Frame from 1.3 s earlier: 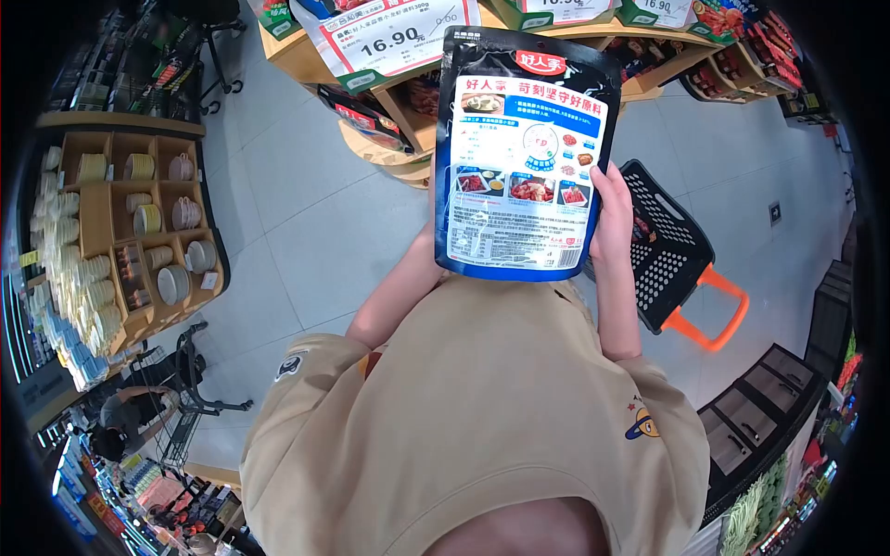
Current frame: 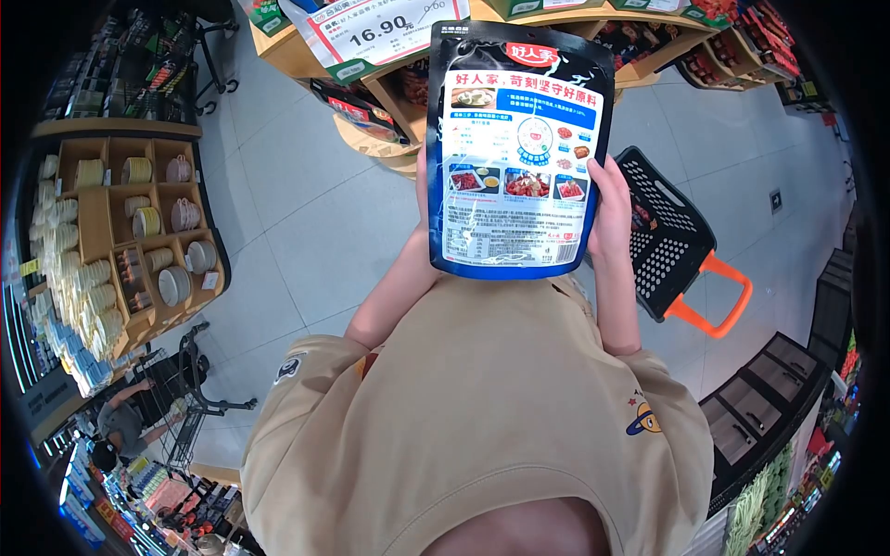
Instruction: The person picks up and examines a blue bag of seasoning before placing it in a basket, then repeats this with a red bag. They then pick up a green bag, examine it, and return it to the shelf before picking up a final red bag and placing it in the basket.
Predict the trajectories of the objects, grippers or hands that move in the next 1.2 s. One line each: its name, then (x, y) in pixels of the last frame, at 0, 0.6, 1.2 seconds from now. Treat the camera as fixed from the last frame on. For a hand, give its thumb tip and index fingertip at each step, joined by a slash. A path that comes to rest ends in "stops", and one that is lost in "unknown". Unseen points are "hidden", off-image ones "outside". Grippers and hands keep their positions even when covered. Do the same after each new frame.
blue and black seasoning bag: (517, 153) (518, 164) (537, 146)
right hand: (593, 162)/(579, 149) (592, 170)/(578, 156) (628, 168)/(614, 133)

